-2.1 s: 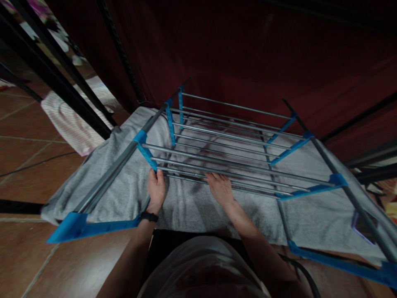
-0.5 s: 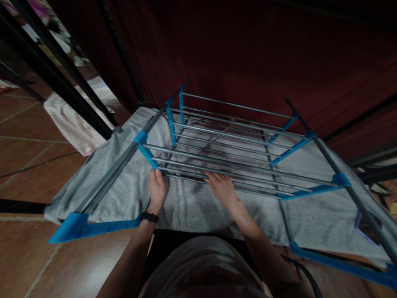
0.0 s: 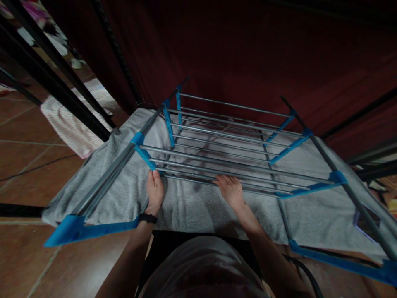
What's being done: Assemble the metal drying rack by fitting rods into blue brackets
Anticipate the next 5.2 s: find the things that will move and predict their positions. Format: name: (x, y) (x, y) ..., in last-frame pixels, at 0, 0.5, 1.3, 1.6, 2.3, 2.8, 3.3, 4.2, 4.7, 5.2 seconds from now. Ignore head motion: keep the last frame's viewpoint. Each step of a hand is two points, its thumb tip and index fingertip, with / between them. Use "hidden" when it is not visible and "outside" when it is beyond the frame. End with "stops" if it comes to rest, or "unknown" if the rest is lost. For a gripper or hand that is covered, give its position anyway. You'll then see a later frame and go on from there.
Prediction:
right hand: (215, 182)/(215, 180) (215, 182)/(215, 181) (218, 183)/(218, 179) (218, 183)/(217, 180) (218, 183)/(218, 181) (218, 182)/(218, 181) (218, 182)/(218, 181) (218, 182)/(218, 181) (223, 184)/(221, 179) (226, 183)/(226, 182)

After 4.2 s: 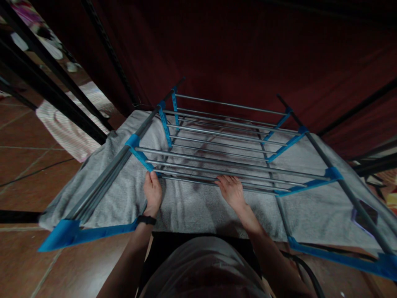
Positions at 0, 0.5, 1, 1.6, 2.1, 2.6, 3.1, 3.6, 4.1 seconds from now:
left hand: (153, 174)/(157, 177) (153, 174)/(157, 178) (153, 174)/(157, 176) (153, 174)/(157, 176) (162, 181)/(155, 172) (180, 178)/(181, 172) (180, 178)/(182, 172) (177, 182)/(179, 173) (157, 227)/(166, 217)
right hand: (216, 182)/(216, 181) (221, 184)/(219, 179) (224, 183)/(224, 182) (208, 183)/(207, 177) (218, 183)/(216, 179) (236, 186)/(236, 183) (236, 185)/(237, 184) (234, 186)/(231, 181) (233, 185)/(231, 182)

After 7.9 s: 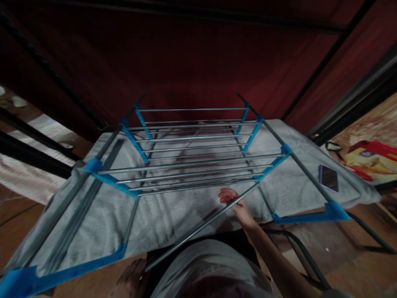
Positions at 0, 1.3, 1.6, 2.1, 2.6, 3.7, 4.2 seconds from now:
metal drying rack with blue brackets: (195, 162) (200, 162) (199, 162) (200, 158) (199, 158) (203, 159) (203, 158)
gray metal rod: (202, 227) (205, 212) (205, 211) (205, 210) (203, 213) (206, 220) (205, 218)
left hand: (148, 271)/(148, 265) (169, 229)/(170, 225) (171, 228)/(171, 224) (172, 227)/(172, 222) (172, 228)/(171, 226) (164, 239)/(173, 237) (168, 238)/(172, 235)
right hand: (226, 200)/(222, 193) (265, 167)/(266, 163) (266, 166)/(268, 164) (262, 157)/(264, 157) (261, 170)/(270, 163) (276, 210)/(276, 203) (275, 205)/(273, 201)

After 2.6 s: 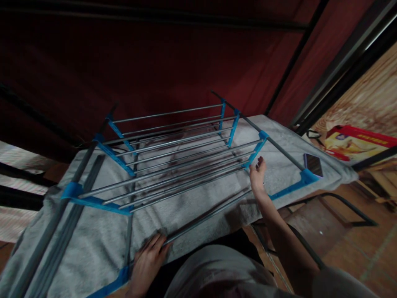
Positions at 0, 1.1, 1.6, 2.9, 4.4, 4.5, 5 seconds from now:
gray metal rod: (200, 221) (203, 228) (202, 226) (202, 225) (204, 226) stops
left hand: (168, 244)/(167, 241) (160, 259)/(171, 253) (165, 256)/(169, 251) (194, 233)/(198, 226) (197, 234)/(201, 228) stops
right hand: (252, 168)/(259, 160) (270, 205)/(269, 197) (269, 200)/(267, 195) (268, 202)/(267, 196) stops

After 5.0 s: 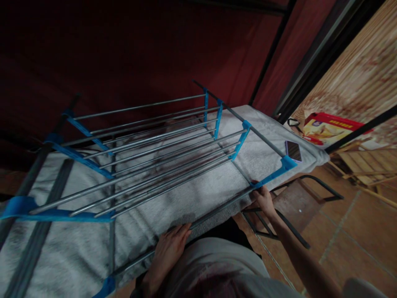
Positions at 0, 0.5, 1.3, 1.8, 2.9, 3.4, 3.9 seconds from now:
gray metal rod: (196, 222) (195, 226) (196, 231) (196, 230) (196, 229) (191, 224) (191, 224)
left hand: (188, 233)/(192, 225) (191, 233)/(194, 227) outside (116, 291)/(115, 283) (119, 288)/(114, 279) (114, 283)/(111, 275) (111, 273)/(103, 267)

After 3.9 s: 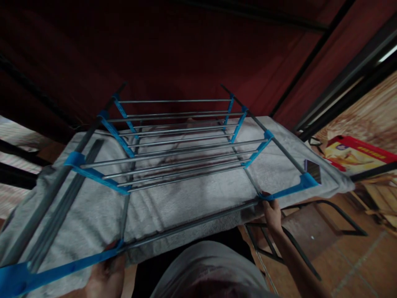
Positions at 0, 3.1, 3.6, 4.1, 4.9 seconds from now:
gray metal rod: hidden hidden hidden (184, 245) (211, 221)

